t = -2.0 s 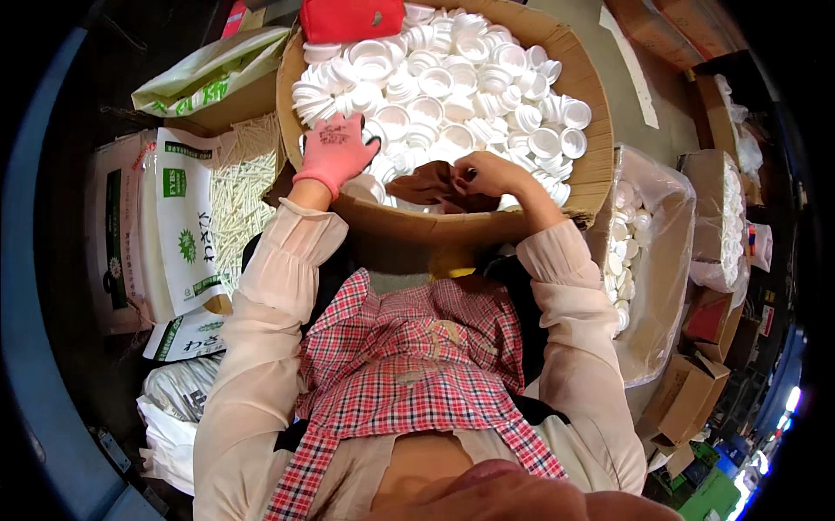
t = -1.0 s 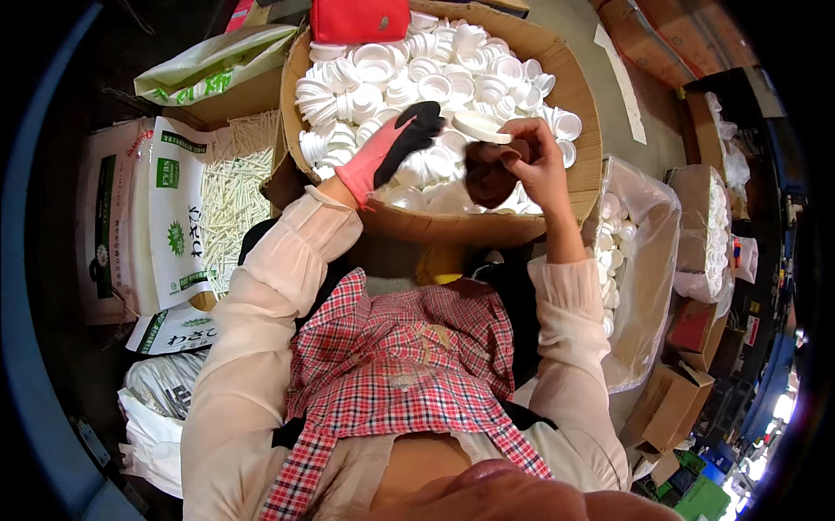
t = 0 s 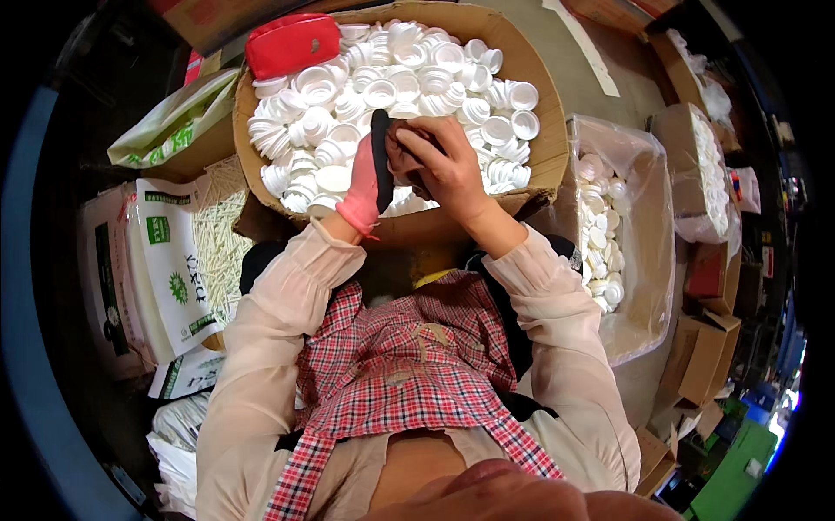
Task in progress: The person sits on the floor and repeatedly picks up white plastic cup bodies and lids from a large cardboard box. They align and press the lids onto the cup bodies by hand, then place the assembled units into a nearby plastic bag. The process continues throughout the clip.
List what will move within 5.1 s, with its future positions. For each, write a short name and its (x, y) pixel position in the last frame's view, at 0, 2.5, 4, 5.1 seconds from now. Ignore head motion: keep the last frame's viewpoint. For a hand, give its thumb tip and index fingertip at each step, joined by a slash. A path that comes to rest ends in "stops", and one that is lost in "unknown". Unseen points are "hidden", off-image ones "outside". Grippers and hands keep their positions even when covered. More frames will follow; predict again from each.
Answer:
brown cloth: (408, 159) (394, 188) stops
cream plastic lid: hidden (368, 122) (408, 139) hidden
white plastic cup body: hidden (429, 122) (420, 144) (620, 313)
left hand: (401, 141)/(403, 129) (399, 137)/(398, 88) (415, 154)/(414, 116) (319, 125)/(326, 120)
right hand: (409, 156)/(402, 132) (418, 160)/(435, 92) (450, 95)/(415, 119) (605, 303)/(614, 306)

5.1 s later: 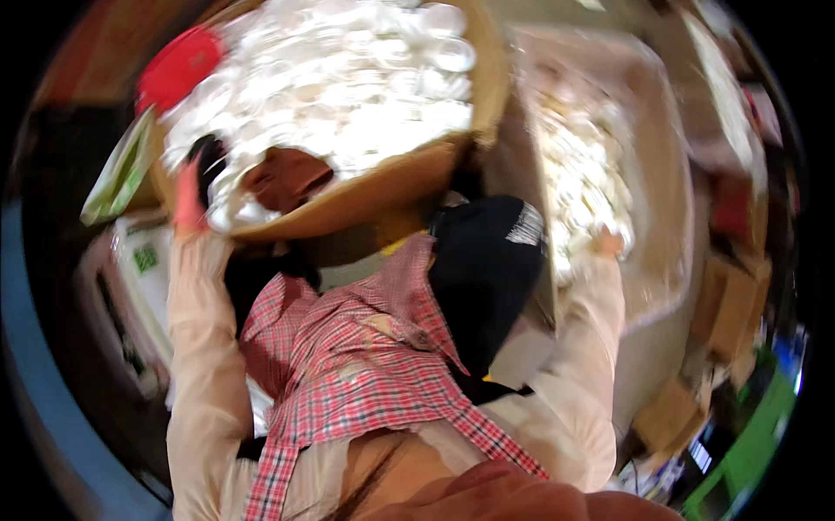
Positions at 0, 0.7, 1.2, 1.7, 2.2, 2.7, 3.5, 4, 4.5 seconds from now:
cream plastic lid: hidden (207, 174) (171, 173) (155, 176) (184, 172) (192, 164) (199, 166) (218, 153) (563, 157)
white plastic cup body: hidden hidden hidden (318, 117) (215, 143) (195, 164) (208, 161) (231, 154) (564, 155)
left hand: (201, 149)/(211, 137) (218, 177)/(208, 164) (132, 179)/(162, 139) (113, 179)/(141, 132) (199, 180)/(191, 130) (186, 168)/(195, 121) (207, 179)/(202, 117) (249, 172)/(218, 113) (273, 156)/(285, 137)
right hand: (594, 227)/(606, 228) (337, 126)/(332, 114) (210, 117)/(200, 93) (320, 132)/(327, 123) (238, 177)/(220, 128) (227, 188)/(177, 142) (213, 96)/(214, 97) (219, 186)/(223, 127) (562, 148)/(573, 154)

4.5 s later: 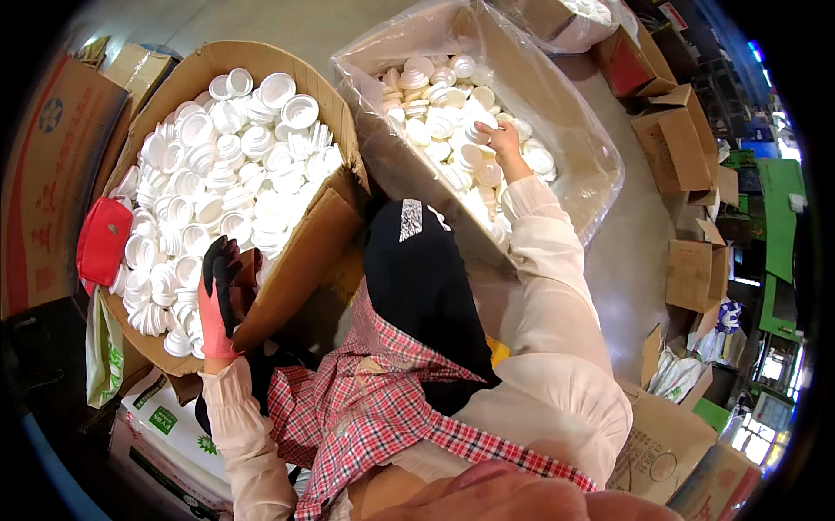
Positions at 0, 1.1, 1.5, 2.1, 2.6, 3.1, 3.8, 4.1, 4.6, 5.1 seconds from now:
left hand: (220, 262)/(224, 241) (328, 435)/(321, 429) (326, 419)/(317, 416) (327, 413)/(319, 410) (327, 415)/(321, 413) (329, 414)/(317, 412) (325, 414)/(320, 410) (337, 418)/(329, 417) (214, 378)/(205, 379) (205, 328)/(187, 329)
right hand: (472, 121)/(487, 120) (332, 113)/(323, 108) (294, 161)/(290, 159) (297, 160)/(296, 157) (303, 162)/(303, 159) (304, 169)/(307, 167) (268, 209)/(260, 198) (191, 284)/(143, 282) (171, 309)/(142, 313) (253, 212)/(227, 193)

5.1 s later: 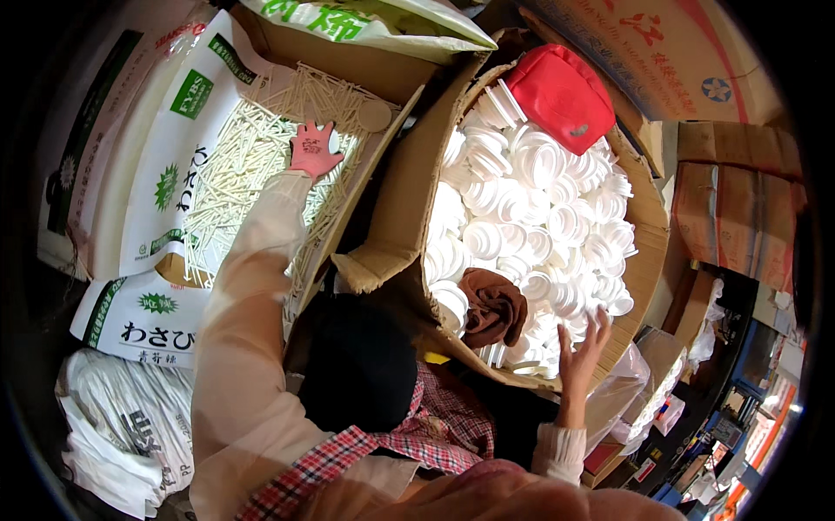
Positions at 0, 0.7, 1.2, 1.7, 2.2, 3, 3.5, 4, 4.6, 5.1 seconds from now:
brown cloth: (493, 307) (493, 307) (493, 307) (490, 305) (554, 378) (531, 380) (565, 364) (578, 374) (558, 341) (497, 331)
cream plastic lid: (329, 141) (359, 122) (500, 185) (571, 301) hidden hidden hidden (592, 326) (616, 352) (600, 306)
cream plastic lid: (374, 115) (427, 140) (531, 205) (593, 321) (608, 345) (472, 291) (478, 270) (484, 250) stops
left hand: (341, 157)/(334, 124) (362, 124)/(356, 105) (488, 208)/(508, 129) (600, 252)/(612, 261) (590, 303)/(604, 300) (529, 216)/(523, 197) (531, 313)/(550, 308) (604, 298)/(611, 299) (610, 350)/(621, 315) (604, 232)/(633, 280)
right hand: (563, 326)/(586, 308) (483, 194)/(510, 149) (571, 287)/(584, 286) (512, 301)/(516, 290) (555, 361)/(583, 354) (559, 367)/(559, 351) (560, 356)/(585, 338) (573, 360)/(598, 356) (560, 333)/(592, 313) (565, 289)/(566, 279)

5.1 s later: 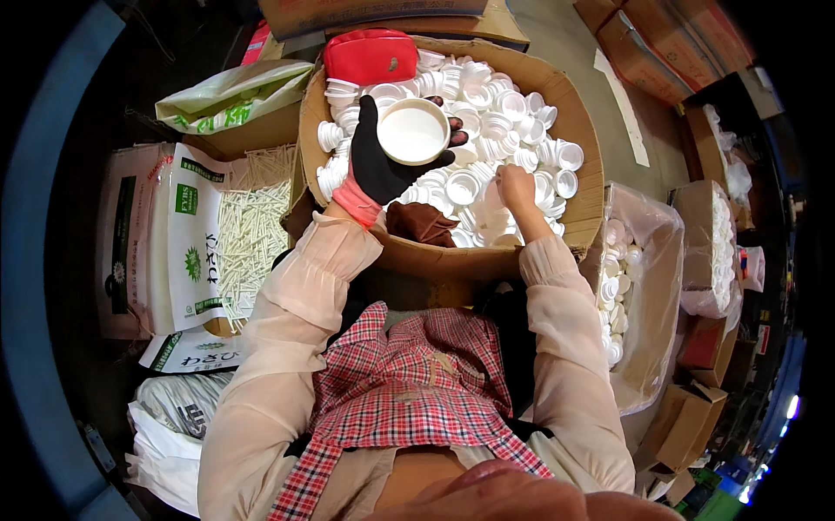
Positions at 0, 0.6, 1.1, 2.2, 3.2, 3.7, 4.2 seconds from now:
cream plastic lid: (414, 130) (431, 130) (434, 133) (455, 159) (456, 155) (598, 298) hidden
white plastic cup body: (498, 190) (504, 148) (525, 152) (476, 168) (466, 170) (600, 297) hidden
left hand: (361, 95)/(441, 100) (387, 101)/(454, 104) (414, 115)/(460, 109) (433, 132)/(474, 118) (457, 182)/(457, 146) (457, 159)/(468, 152) (468, 203)/(485, 174)
right hand: (504, 177)/(501, 170) (515, 170)/(519, 118) (519, 193)/(538, 124) (466, 197)/(493, 146) (497, 156)/(485, 144) (597, 290)/(602, 300) (618, 254)/(628, 254)

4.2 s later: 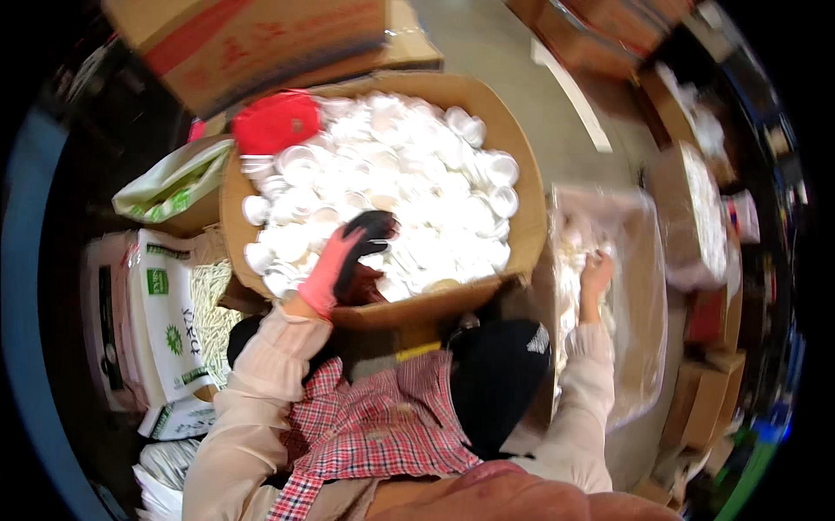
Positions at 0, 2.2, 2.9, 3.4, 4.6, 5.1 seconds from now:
cardboard carton with red print: (254, 46) hidden outside stops
cream plastic lid: hidden hidden hidden (294, 240) (316, 209) (317, 213)
white plastic cup body: hidden hidden hidden hidden (389, 191) (401, 204)
left hand: (381, 258)/(392, 224) (297, 196)/(317, 185) (248, 188)/(262, 173) (253, 202)/(251, 180) (300, 214)/(323, 181) (326, 227)/(338, 186)

